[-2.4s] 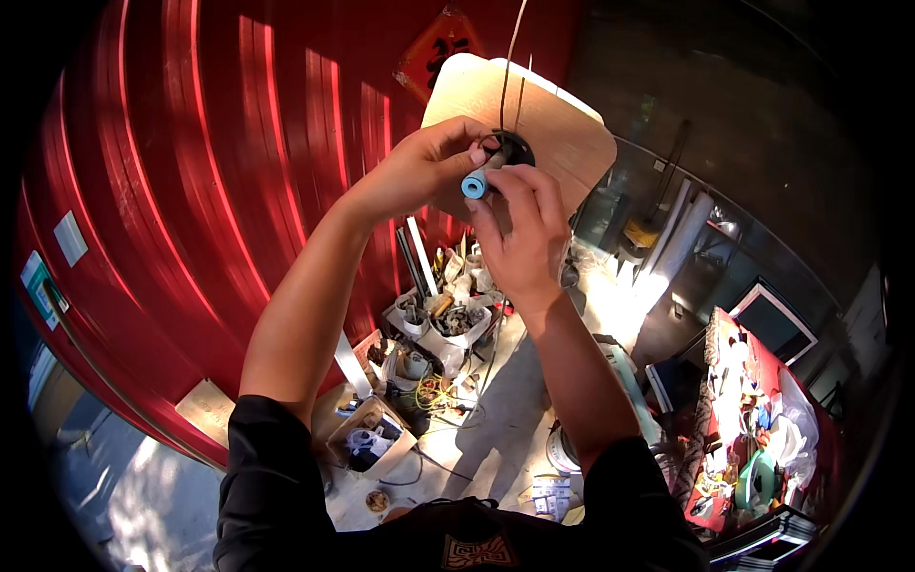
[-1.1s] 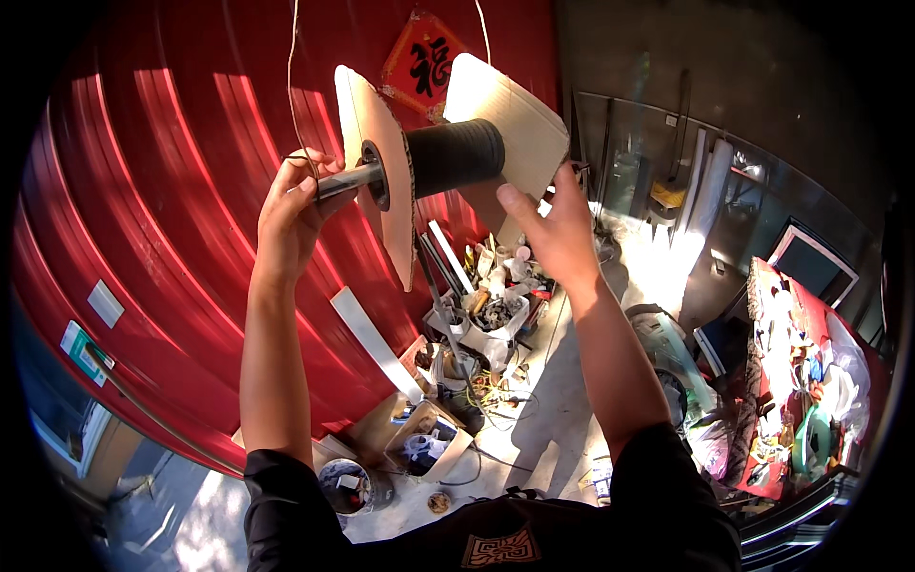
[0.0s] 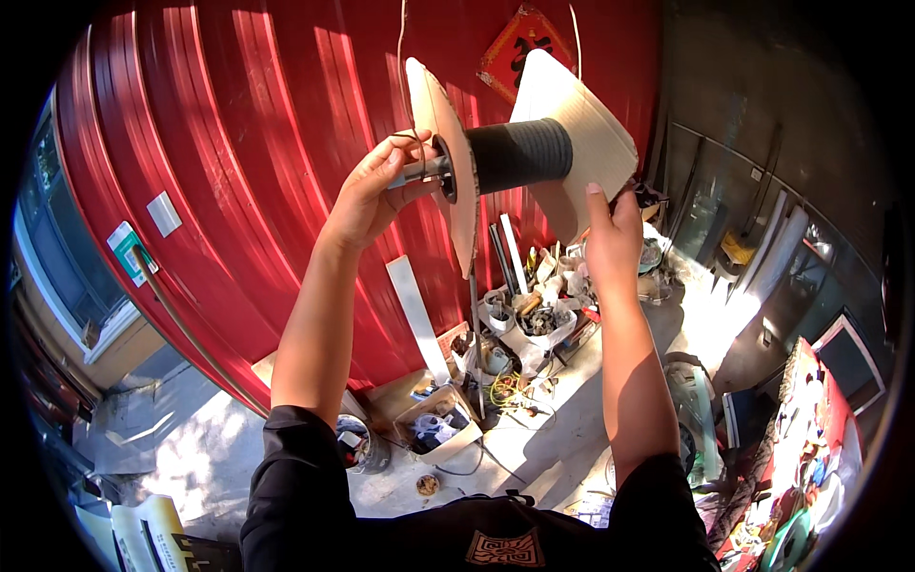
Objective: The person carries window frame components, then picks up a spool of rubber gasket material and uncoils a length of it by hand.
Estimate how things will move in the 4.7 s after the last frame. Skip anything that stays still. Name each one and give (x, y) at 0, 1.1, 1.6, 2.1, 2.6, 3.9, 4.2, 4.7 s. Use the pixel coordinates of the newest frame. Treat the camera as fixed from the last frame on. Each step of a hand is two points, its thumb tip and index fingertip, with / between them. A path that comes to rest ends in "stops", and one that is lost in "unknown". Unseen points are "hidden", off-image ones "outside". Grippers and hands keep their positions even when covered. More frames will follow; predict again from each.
cardboard spool of gasket: (512, 154) (495, 161) (458, 146) (445, 130) (449, 146) (530, 151) (546, 161) (610, 158)
metal rod with blue end caps: (426, 170) (452, 169) (421, 151) (397, 136) (392, 162) (478, 154) (522, 159) (607, 153)
bent wire hook: (402, 79) (395, 109) (376, 96) (350, 82) (330, 103) (433, 7) outside outside
left hand: (397, 145)/(422, 129) (405, 186)/(447, 135) (375, 151)/(411, 114) (356, 126)/(369, 114) (342, 137)/(347, 125) (418, 52)/(442, 46) (456, 66)/(477, 54) (503, 46)/(515, 58)
right hand: (590, 182)/(594, 176) (497, 218)/(508, 197) (467, 217)/(458, 186) (433, 196)/(425, 170) (437, 202)/(435, 179) (550, 239)/(534, 211) (581, 253)/(560, 211) (671, 279)/(648, 212)

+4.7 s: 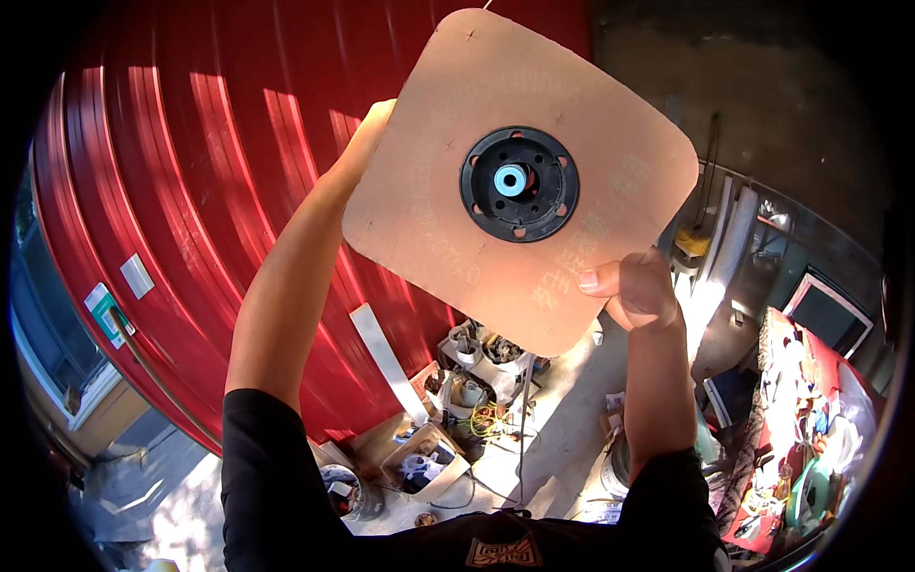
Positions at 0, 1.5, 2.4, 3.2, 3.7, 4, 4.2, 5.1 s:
cardboard spool of gasket: (519, 183) (466, 221) (419, 211) (336, 251) (314, 270) (333, 308) (378, 367) (658, 571)
metal rod with blue end caps: (516, 179) (549, 163) (519, 190) (512, 187) (551, 196) (538, 194) (501, 185) (501, 185)
bent wire hook: (489, 4) (386, 118) stops
gray rubber gasket strip: hidden hidden (421, 348) (345, 360) hidden hidden hidden hidden
left hand: (426, 100)/(439, 108) (345, 190)/(358, 176) (357, 242)/(351, 228) (269, 276)/(264, 260) (245, 282)/(254, 263) (269, 307)/(280, 294) (327, 357)/(337, 342) (626, 553)/(634, 543)
right hand: (590, 275)/(562, 222) (450, 319)/(434, 258) (560, 236)/(541, 231) (570, 152)/(548, 149) (577, 155)/(558, 155) (579, 156)/(555, 159) (583, 219)/(566, 224) outside

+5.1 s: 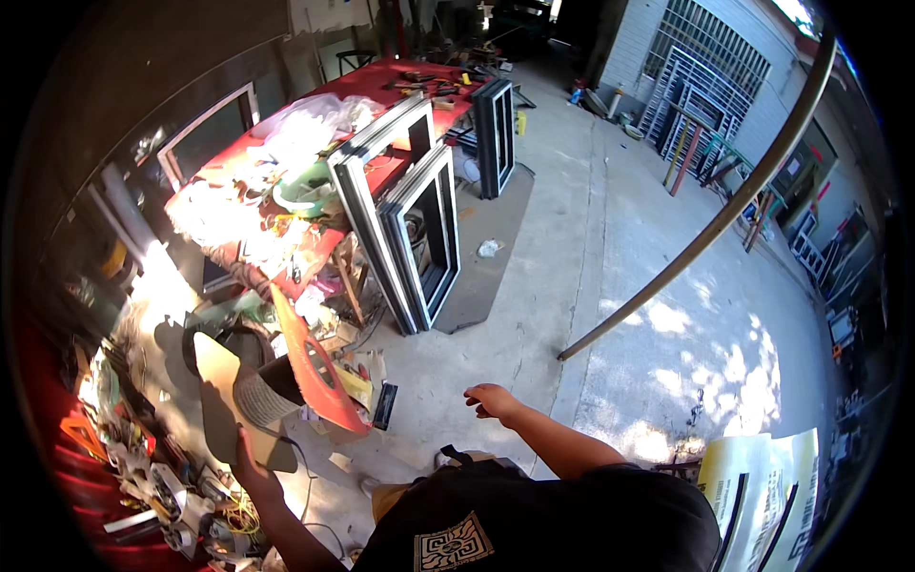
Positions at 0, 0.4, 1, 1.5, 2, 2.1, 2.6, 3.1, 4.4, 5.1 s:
cardboard spool of gasket: (274, 389) (471, 275) (528, 214) (455, 291) (361, 445) (343, 490) outside outside hidden hidden
left hand: (237, 434)/(239, 420) (420, 277)/(420, 262) (485, 229)/(474, 203) (436, 334)/(395, 317) (366, 489)/(328, 488) (352, 527)/(317, 530) outside unknown
right hand: (466, 390)/(462, 396) (540, 392)/(534, 396) (553, 399)/(554, 399) (530, 301)/(528, 298) (416, 360)/(412, 362) (401, 374)/(398, 375) (278, 433)/(273, 430) unknown

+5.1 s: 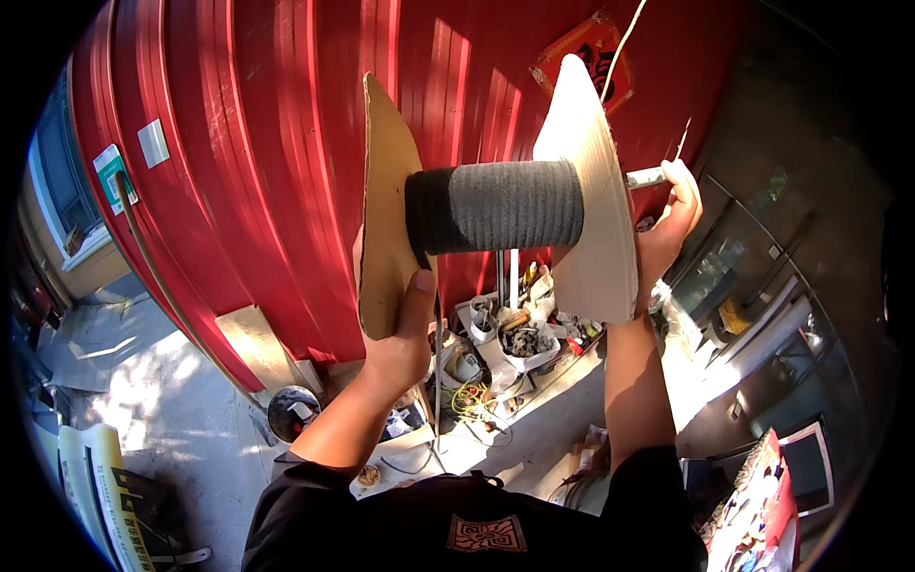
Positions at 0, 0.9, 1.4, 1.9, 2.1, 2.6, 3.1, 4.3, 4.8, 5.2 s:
cardboard spool of gasket: (495, 206) (476, 209) (452, 200) (434, 188) (408, 210) (418, 277) (487, 430) hidden hidden hidden
metal rod with blue end caps: (640, 179) (654, 203) (648, 209) (653, 194) (633, 192) (559, 190) (559, 190) (559, 190) hidden hidden
gray rubber gasket strip: hidden (458, 314) (430, 316) (443, 324) (424, 339) hidden hidden hidden hidden hidden
left hand: (419, 273)/(387, 218) (381, 243)/(388, 216) (351, 248)/(355, 221) (337, 217)/(364, 204) (325, 237)/(348, 226) (366, 284)/(367, 274) (454, 403)/(458, 397) outside unknown
right hand: (622, 183)/(666, 166) (612, 182)/(594, 191) (602, 184)/(590, 191) (641, 166)/(616, 170) (634, 168)/(608, 173) (624, 222)/(599, 221) (518, 485)/(514, 476) outside unknown

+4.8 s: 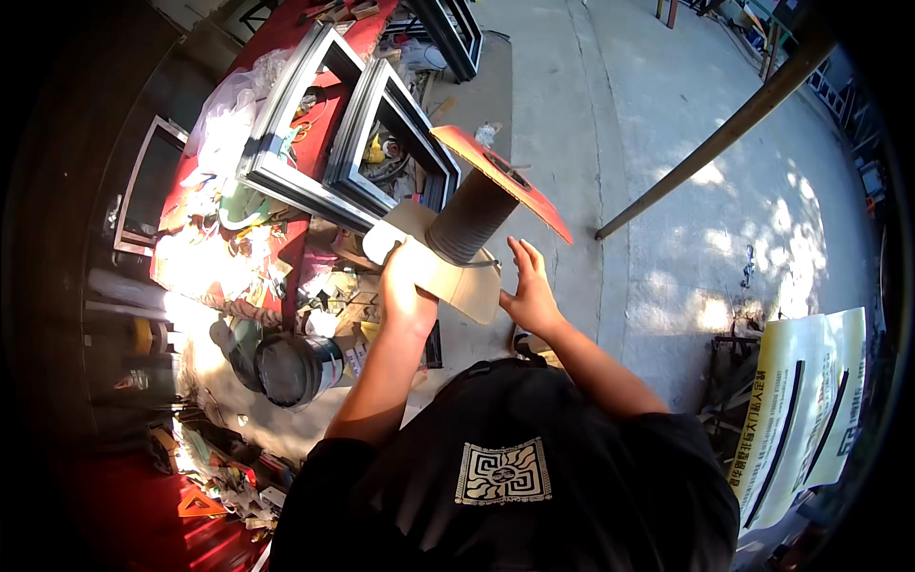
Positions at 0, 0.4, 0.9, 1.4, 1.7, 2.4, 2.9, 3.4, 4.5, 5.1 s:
cardboard spool of gasket: (472, 217) (512, 166) (518, 142) (484, 86) (463, 93) (506, 60) (508, 35) (520, 33) (536, 14) (536, 14)
gray rubber gasket strip: (489, 263) (530, 186) (589, 35) (582, 61) (556, 31) outside outside outside outside outside
left hand: (408, 233)/(425, 222) (477, 117)/(483, 120) (500, 33)/(502, 30) (460, 17)/(469, 23) (471, 33)/(455, 41) outside outside outside outside unknown
right hand: (499, 289)/(514, 239) (549, 203)/(551, 197) (610, 38)/(613, 43) (610, 60)/(612, 64) (583, 30)/(584, 36) outside outside outside outside outside

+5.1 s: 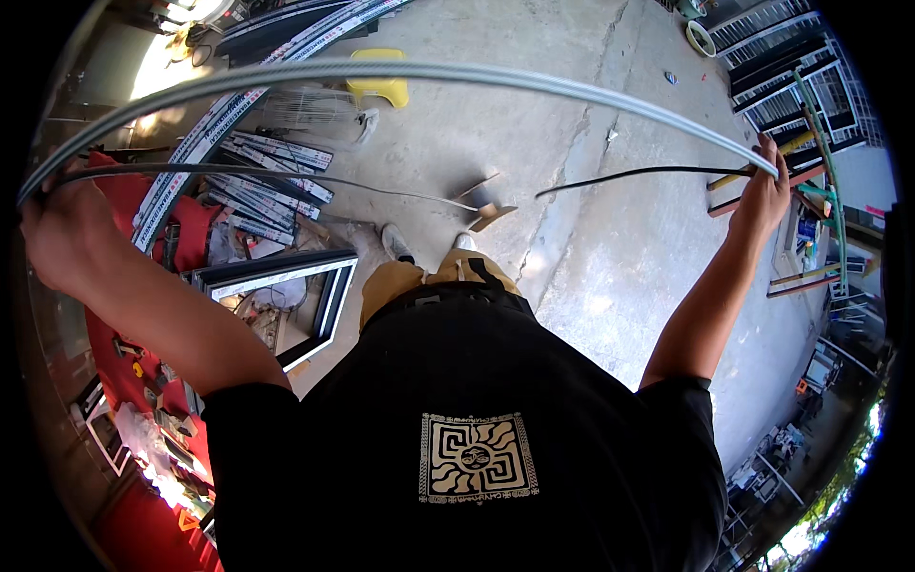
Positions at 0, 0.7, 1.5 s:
gray rubber gasket strip: (407, 69) (459, 184) (265, 197)
right hand: (770, 141)/(760, 132) (451, 84)/(433, 76) (354, 193)/(341, 182)

